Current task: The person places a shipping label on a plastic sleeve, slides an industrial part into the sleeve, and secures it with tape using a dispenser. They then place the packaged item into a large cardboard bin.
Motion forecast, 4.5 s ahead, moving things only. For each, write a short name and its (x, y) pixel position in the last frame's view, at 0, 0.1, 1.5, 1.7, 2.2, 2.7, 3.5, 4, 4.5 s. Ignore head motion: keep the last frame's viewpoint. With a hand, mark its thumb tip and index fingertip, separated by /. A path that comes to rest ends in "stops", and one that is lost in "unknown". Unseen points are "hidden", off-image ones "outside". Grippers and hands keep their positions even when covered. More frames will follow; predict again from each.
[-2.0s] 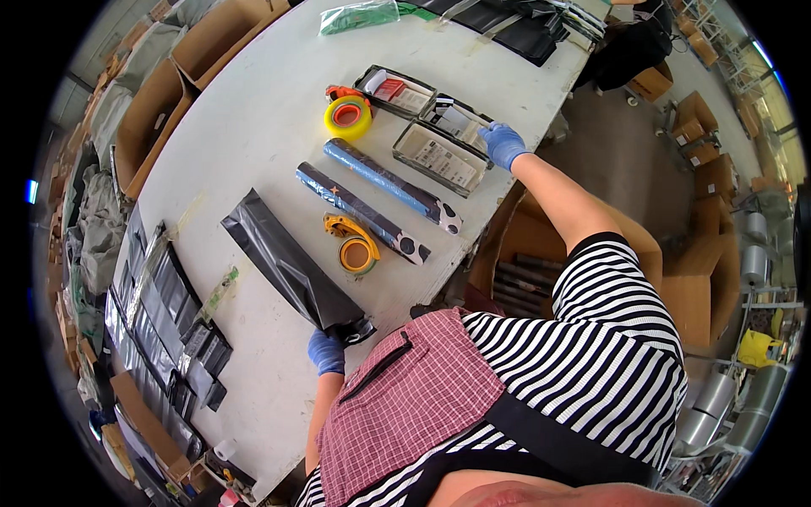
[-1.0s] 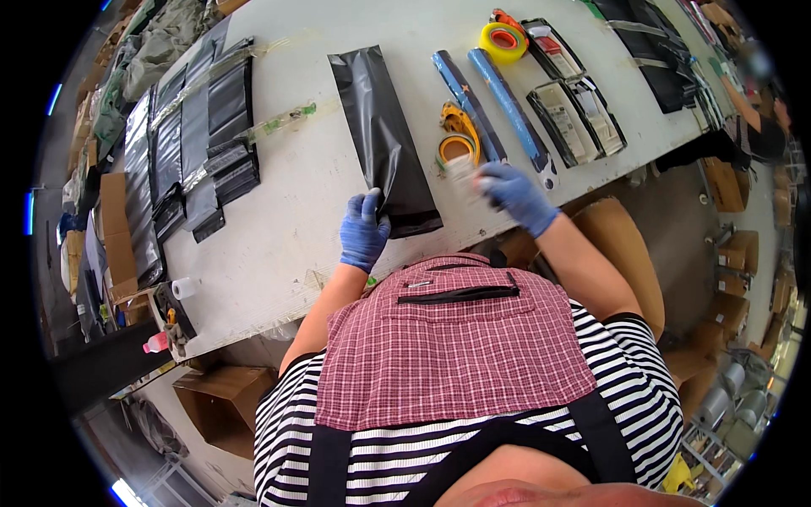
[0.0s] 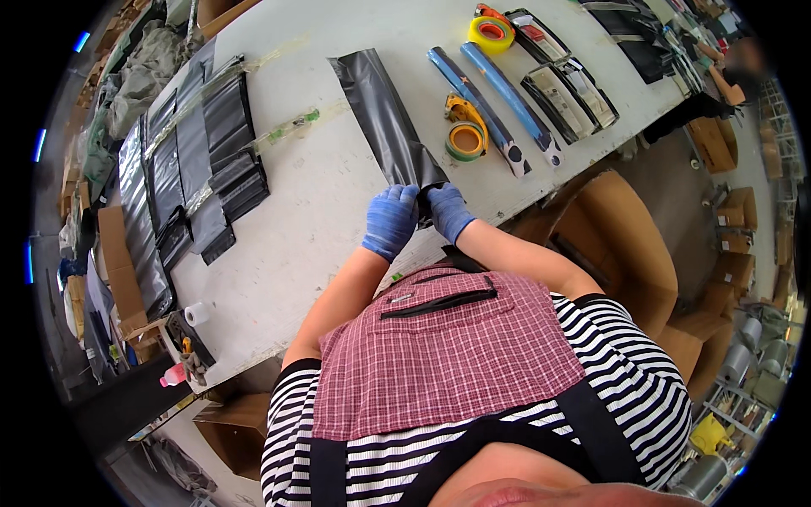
left hand: (415, 198)/(415, 189) (412, 199)/(412, 189) (404, 209)/(408, 212) (403, 212)/(406, 215) (408, 207)/(420, 192) (394, 210)/(395, 215) (418, 189)/(408, 160) (412, 198)/(405, 168) (412, 199)/(404, 169)
right hand: (420, 188)/(417, 188) (425, 188)/(423, 187) (420, 228)/(419, 222) (481, 249)/(480, 243) (484, 195)/(472, 187) (440, 190)/(445, 195) (550, 122)/(551, 121) (559, 125)/(558, 122) (560, 121)/(561, 120)

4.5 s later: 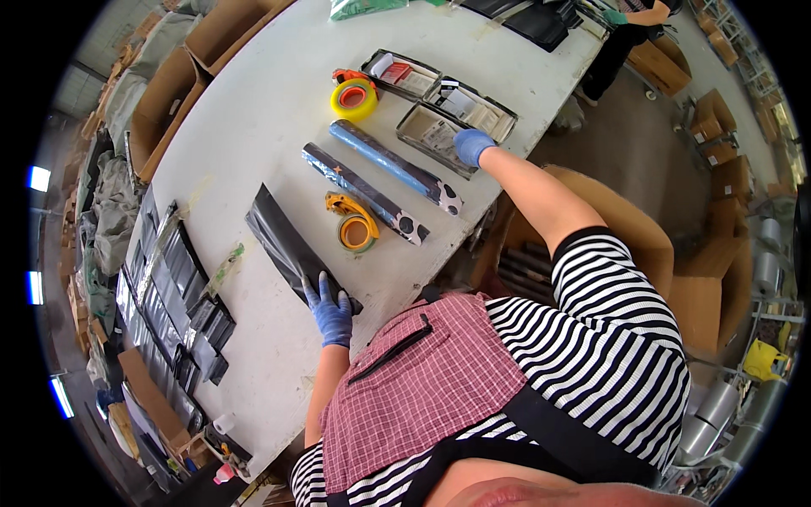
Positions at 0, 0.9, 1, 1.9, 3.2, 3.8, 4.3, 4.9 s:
black plastic mailer sleeve: (291, 250) (268, 267) (268, 267) (268, 267) (298, 266) (293, 263) (291, 280) (288, 279)
white shipping label: (440, 136) (315, 296) (297, 308) (289, 341) (288, 253) (288, 258) (288, 264) (288, 270)
left hand: (341, 294)/(323, 273) (345, 314)/(343, 303) (332, 317)/(329, 304) (339, 329)/(333, 312) (303, 287)/(301, 266) (341, 281)/(335, 272) (307, 255)/(274, 246) (305, 278)/(270, 267)
right hand: (460, 149)/(462, 147) (355, 307)/(363, 306) (358, 307)/(360, 311) (347, 313)/(347, 315) (485, 279)/(497, 278) (461, 278)/(472, 276) (369, 226)/(375, 203) (369, 217)/(372, 199)

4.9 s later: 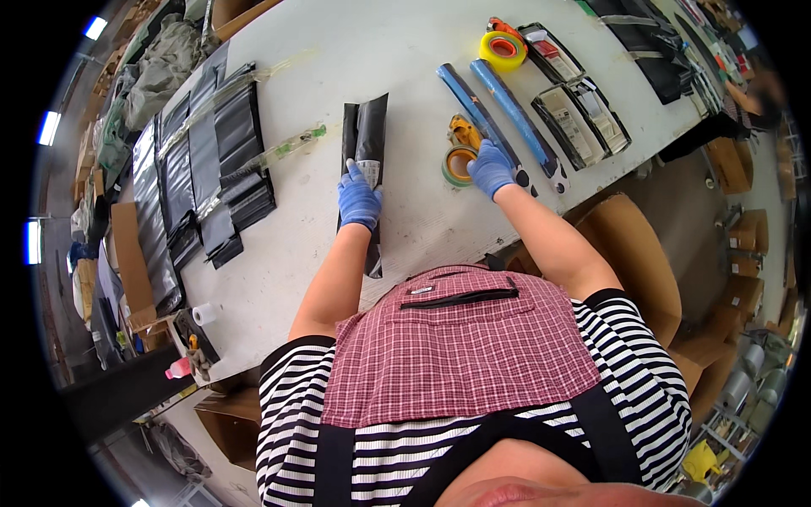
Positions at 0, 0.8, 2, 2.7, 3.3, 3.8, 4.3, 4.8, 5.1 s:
black plastic mailer sleeve: (362, 181) (351, 203) (355, 179) (360, 181) (358, 169) (349, 165) (424, 168) (767, 359) hidden
yellow-orange tape dispenser: (463, 152) (443, 234) (369, 237) (438, 246) (417, 228) (450, 187) (443, 186) (436, 186) (436, 186)
white shipping label: (367, 172) (353, 192) (343, 165) (351, 159) (358, 153) (351, 164) (414, 150) (776, 350) hidden
left hand: (378, 188)/(345, 161) (402, 216)/(435, 236) (347, 249)/(335, 230) (364, 252)/(342, 231) (339, 227)/(363, 231) (354, 222)/(332, 213) (359, 208)/(366, 202) (393, 174)/(396, 166) (417, 191)/(422, 188)
right hand: (474, 159)/(482, 144) (462, 237)/(464, 204) (386, 255)/(387, 223) (456, 261)/(439, 227) (409, 231)/(411, 215) (453, 177)/(459, 153) (455, 217)/(443, 215) (732, 392)/(733, 370) (645, 298)/(642, 296)

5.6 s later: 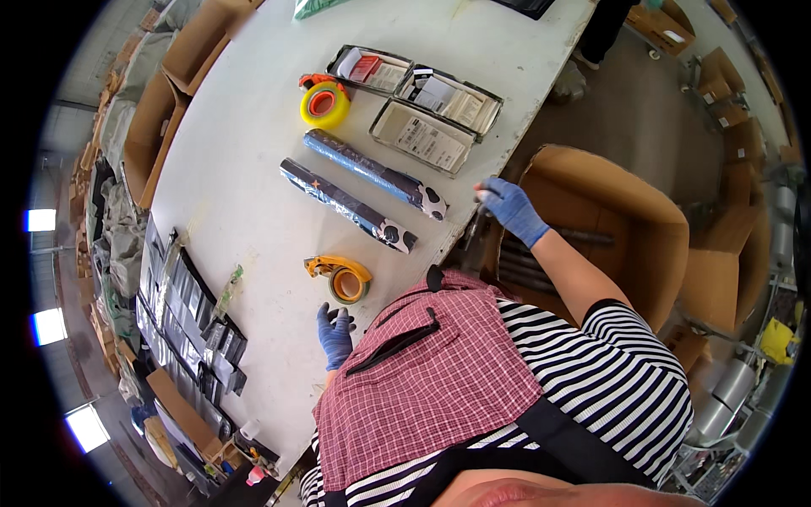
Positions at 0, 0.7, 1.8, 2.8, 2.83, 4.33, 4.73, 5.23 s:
black plastic mailer sleeve: hidden hidden hidden (206, 303) (205, 301) (257, 318) (253, 316) (291, 285)
blue patterned wrapped roll: (346, 205) (339, 206) (305, 295) (305, 293) (305, 293) (333, 335) (321, 345) (359, 358)
left hand: (343, 309)/(328, 303) (331, 300)/(325, 291) (206, 326)/(197, 320) (234, 329)/(235, 326) (233, 328)/(234, 325) (299, 334)/(278, 338) (306, 327)/(302, 321) (350, 348)/(349, 338)
right hand: (481, 194)/(477, 190) (385, 231)/(383, 218) (341, 307)/(339, 288) (344, 303)/(337, 281) (344, 303)/(337, 280) (357, 334)/(348, 312) (304, 333)/(295, 312) (355, 329)/(361, 327)

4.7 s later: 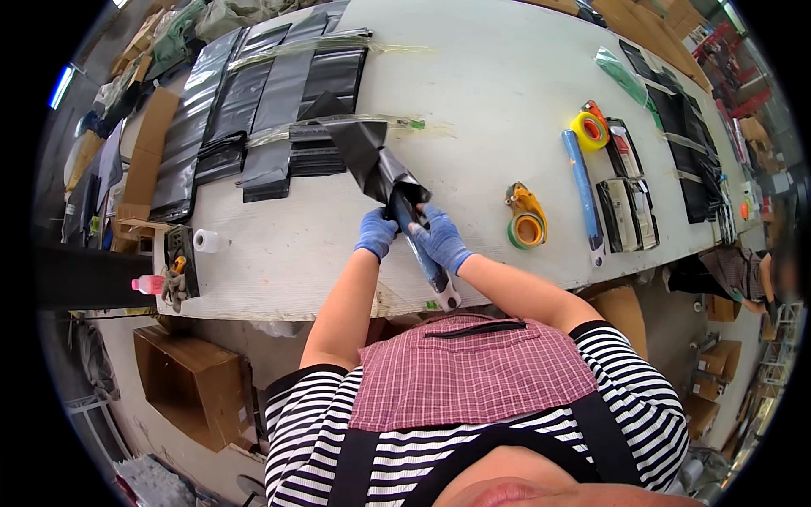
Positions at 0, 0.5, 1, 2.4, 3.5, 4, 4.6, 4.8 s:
black plastic mailer sleeve: (374, 162) (456, 185) (478, 174) (458, 175) (487, 173) (484, 178) stops
blue patterned wrapped roll: (424, 251) (450, 294) hidden hidden hidden hidden hidden hidden
yellow-orange tape dispenser: (526, 218) (526, 218) (526, 218) (526, 218) (526, 218) (533, 209) (546, 201) (546, 201)
left hand: (398, 223)/(398, 215) (431, 278)/(434, 270) (446, 254)/(439, 253) (426, 245)/(424, 241) (467, 241)/(467, 236) (463, 222)/(454, 220) (450, 224)/(451, 234) (452, 227)/(453, 234)
right hand: (414, 227)/(424, 204) (469, 270)/(469, 273) (475, 258)/(477, 258) (639, 227)/(637, 224) (475, 236)/(471, 233) (518, 232)/(521, 229) (460, 253)/(460, 243) (454, 254)/(454, 245)

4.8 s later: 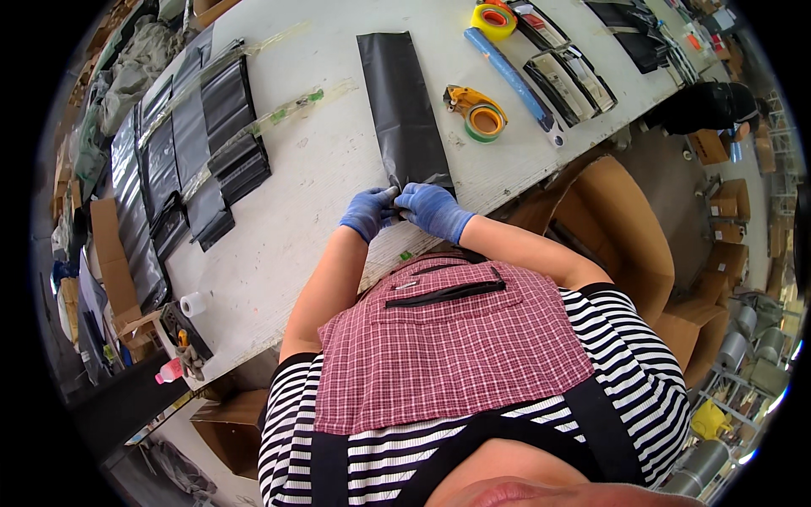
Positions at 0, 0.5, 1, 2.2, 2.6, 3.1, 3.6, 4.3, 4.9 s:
black plastic mailer sleeve: (404, 120) (403, 120) (405, 121) (400, 113) (401, 118) (399, 107) (373, 124) (365, 125) (365, 124)
left hand: (391, 185)/(397, 191) (395, 186)/(398, 193) (398, 190)/(401, 198) (401, 201)/(406, 185) (391, 182)/(385, 188) (390, 173)/(382, 150) (404, 187)/(396, 160) (395, 190)/(390, 168) (395, 189)/(389, 167)
right hand: (402, 212)/(398, 203) (415, 209)/(412, 200) (472, 220)/(473, 216) (446, 182)/(443, 176) (436, 176)/(442, 183) (426, 177)/(433, 173) (511, 143)/(511, 138) (587, 95)/(583, 90) (562, 110)/(561, 107)

